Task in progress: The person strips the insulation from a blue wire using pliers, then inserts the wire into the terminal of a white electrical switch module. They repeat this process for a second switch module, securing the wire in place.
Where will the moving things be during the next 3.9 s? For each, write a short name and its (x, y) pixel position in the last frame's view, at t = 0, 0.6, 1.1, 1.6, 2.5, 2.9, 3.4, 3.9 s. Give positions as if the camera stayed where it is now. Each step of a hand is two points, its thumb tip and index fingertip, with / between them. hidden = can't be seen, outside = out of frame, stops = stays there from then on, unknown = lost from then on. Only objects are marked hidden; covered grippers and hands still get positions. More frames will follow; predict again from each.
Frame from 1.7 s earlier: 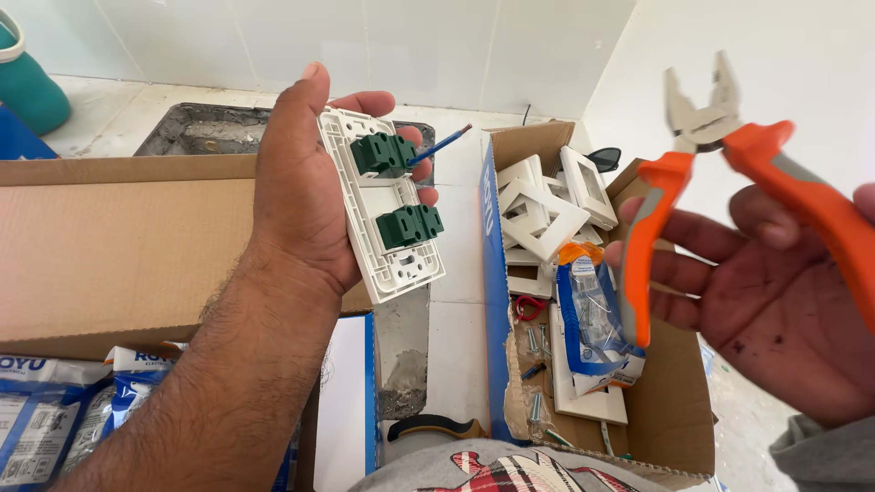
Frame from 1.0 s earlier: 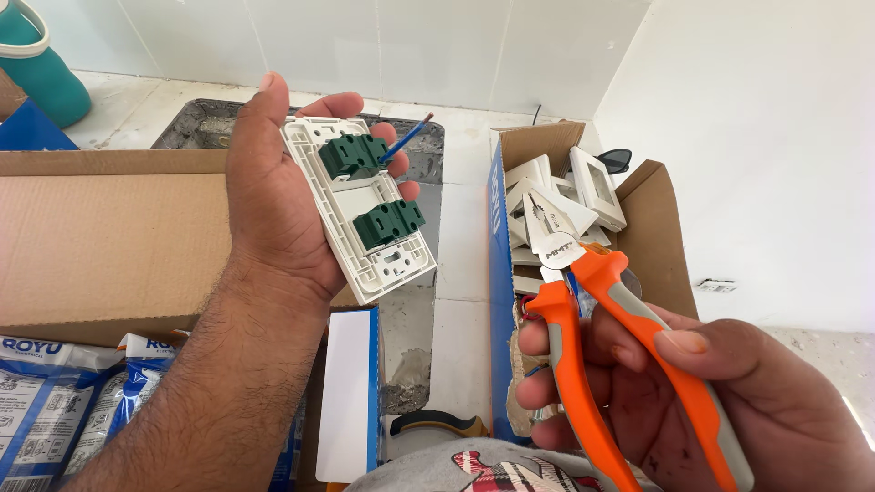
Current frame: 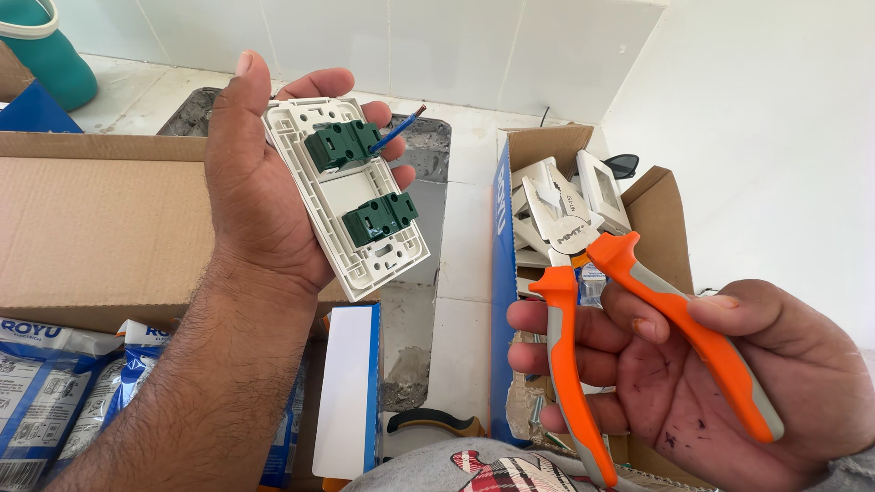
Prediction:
white switch plate with green terminal blocks: (347, 194) (325, 84) (315, 82) (312, 89) (329, 157) (315, 140) (319, 117) (323, 122)
orange-handled pliers: (591, 273) (532, 240) (547, 229) (539, 239) (527, 210) (541, 221) (548, 228) (539, 212)
short blue wire: (398, 130) (395, 37) (397, 86) (402, 108) (393, 110) (385, 110) (400, 103) (412, 104)
left hand: (247, 50)/(344, 79) outside (292, 31)/outside (304, 26)/outside (292, 41)/(349, 23) (268, 21)/outside (343, 59)/(358, 3) (352, 47)/outside
right hand: (691, 297)/(668, 344) (697, 234)/(656, 312) (717, 218)/(676, 297) (684, 224)/(654, 295) (669, 197)/(656, 269) (720, 189)/(696, 284) (727, 198)/(702, 297) (694, 197)/(643, 273)

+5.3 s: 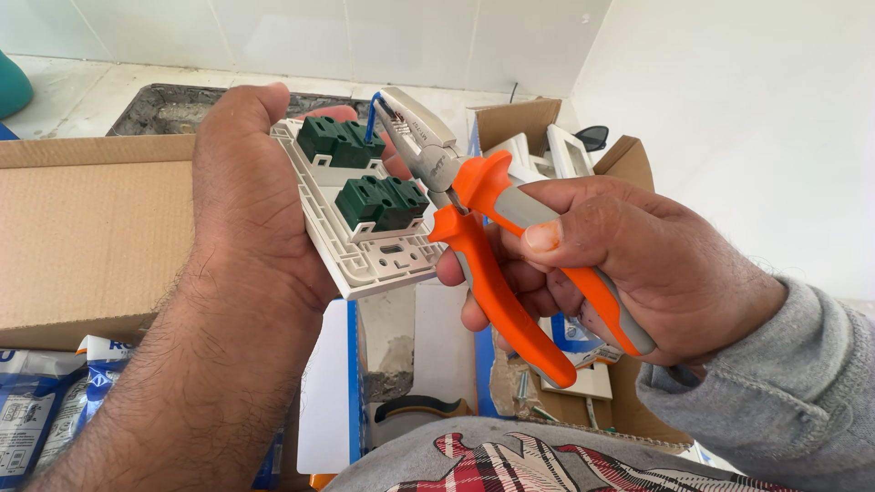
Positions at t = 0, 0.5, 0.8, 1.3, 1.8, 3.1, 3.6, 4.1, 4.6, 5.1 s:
white switch plate with green terminal blocks: (358, 202) (311, 155) (320, 127) (326, 133) (341, 161) (365, 182) (352, 175) (345, 168) (350, 173) (339, 166)
orange-handled pliers: (473, 216) (528, 226) (522, 211) (480, 223) (511, 200) (508, 200) (501, 214) (491, 212) (495, 206) (498, 198)
short blue wire: (373, 107) (370, 88) (348, 29) (357, 19) (388, 73) (395, 90) (389, 80) (380, 70) (383, 73) (374, 68)
left hand: (272, 89)/(344, 108) outside/(327, 29) outside outside/(299, 7) (254, 24)/(309, 60) (262, 57)/(306, 85) (248, 54)/(303, 71) (229, 54)/(288, 56) (234, 60)/(294, 61) (217, 50)/(282, 50)
right hand: (537, 230)/(457, 228) (656, 201)/(653, 277) (656, 173)/(644, 262) (554, 261)/(476, 252) (525, 280)/(526, 241) (539, 257)/(519, 243) (588, 210)/(477, 217) (593, 202)/(550, 266) (596, 197)/(570, 262) (603, 179)/(604, 251)

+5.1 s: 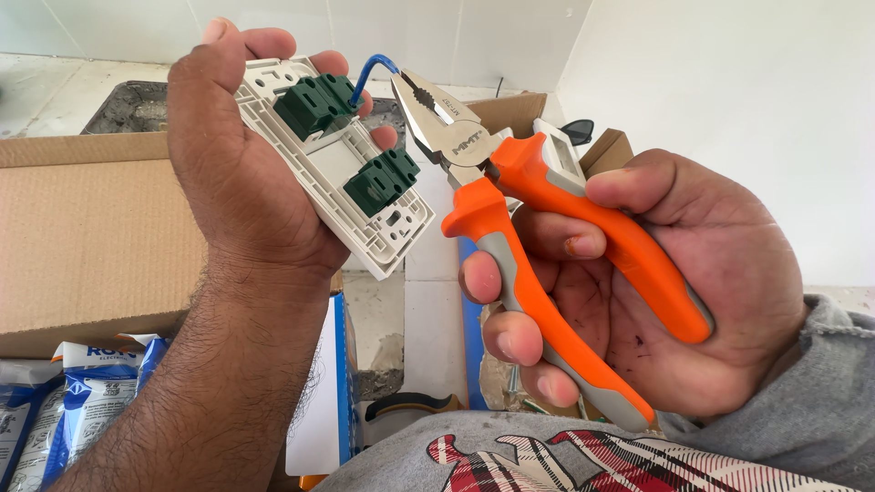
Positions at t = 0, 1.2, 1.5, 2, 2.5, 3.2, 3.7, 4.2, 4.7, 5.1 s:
white switch plate with green terminal blocks: (336, 161) (349, 174) (361, 185) (398, 206) (392, 217) (413, 239) (417, 238) (417, 238) (417, 245) (420, 238)
orange-handled pliers: (502, 194) (556, 256) (552, 295) (545, 323) stops
short blue wire: (376, 60) (418, 125) (446, 158) (483, 207) (481, 216) (479, 266) (475, 267) (478, 259) (482, 251) (485, 245)
left hand: (212, 39)/(278, 41) (307, 23)/(366, 63) (372, 40)/(407, 87) (460, 67)/(476, 132) (437, 66)/(470, 143) (454, 88)/(501, 173) (449, 90)/(492, 164) (435, 93)/(482, 162) (426, 104)/(464, 160) (423, 101)/(463, 156)
right hand: (605, 176)/(607, 248) (581, 286)/(596, 296) (563, 324)/(578, 314) (509, 215)/(496, 239) (501, 234)/(466, 222) (507, 270)/(492, 262) (501, 281)/(501, 260) (491, 280)/(500, 254) (482, 285)/(505, 259) (488, 275)/(478, 244)

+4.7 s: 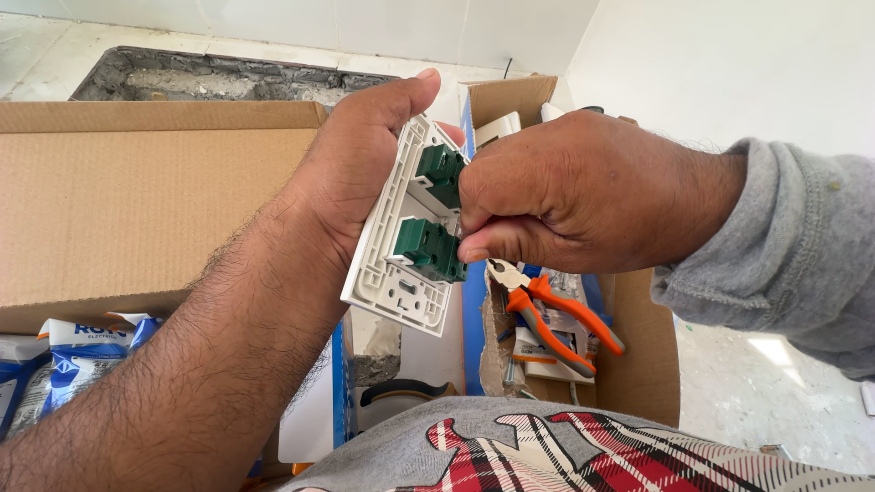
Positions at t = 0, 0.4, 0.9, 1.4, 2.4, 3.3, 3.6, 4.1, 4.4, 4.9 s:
white switch plate with green terminal blocks: (410, 223) (413, 215) (419, 204) (427, 181) (435, 202) (489, 198) (495, 168) (506, 158) stops
short blue wire: (477, 229) (480, 223) (483, 222) (492, 174) (502, 198) (530, 227) (520, 226) (526, 223) (521, 219) (517, 211)
left hand: (422, 74)/(460, 136) (418, 70)/(459, 132) (434, 48)/(470, 121) outside/(485, 80) (436, 14)/(488, 110) (408, 202)/(467, 154) (523, 251)/(503, 179) (510, 239)/(504, 196) (502, 228)/(511, 176) (504, 222)/(512, 171)
right hand: (477, 264)/(501, 237) (483, 253)/(474, 221) (508, 221)/(475, 224) (506, 211)/(459, 55) (505, 241)/(452, 95) (537, 243)/(536, 83) (553, 243)/(548, 89) (561, 229)/(556, 81) (547, 230)/(538, 48) (538, 225)/(531, 88)

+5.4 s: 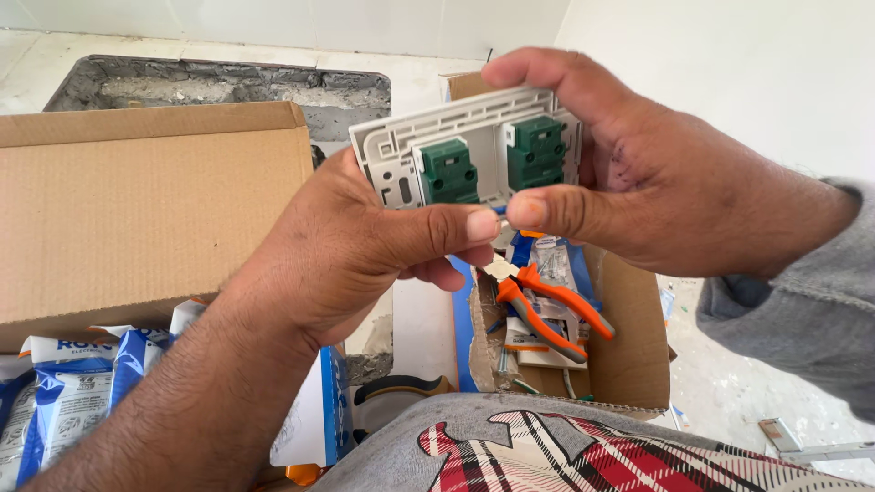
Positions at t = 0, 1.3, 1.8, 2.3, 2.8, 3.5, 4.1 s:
white switch plate with green terminal blocks: (473, 157) (492, 178) (501, 174) (482, 175) (488, 171) (516, 160) (517, 185)
short blue wire: (500, 209) hidden hidden (523, 213) (505, 224) (521, 218) (544, 207)
left hand: (488, 225)/(482, 186) (526, 246)/(506, 235) (535, 235)/(509, 212) (504, 222)/(497, 205) (539, 255)/(510, 199) (576, 244)/(530, 182) (528, 189)/(524, 207)
right hand: (526, 216)/(482, 85) (549, 245)/(511, 97) (554, 242)/(524, 94) (545, 223)/(508, 106) (530, 237)/(513, 113) (550, 238)/(563, 100) (568, 211)/(537, 144)

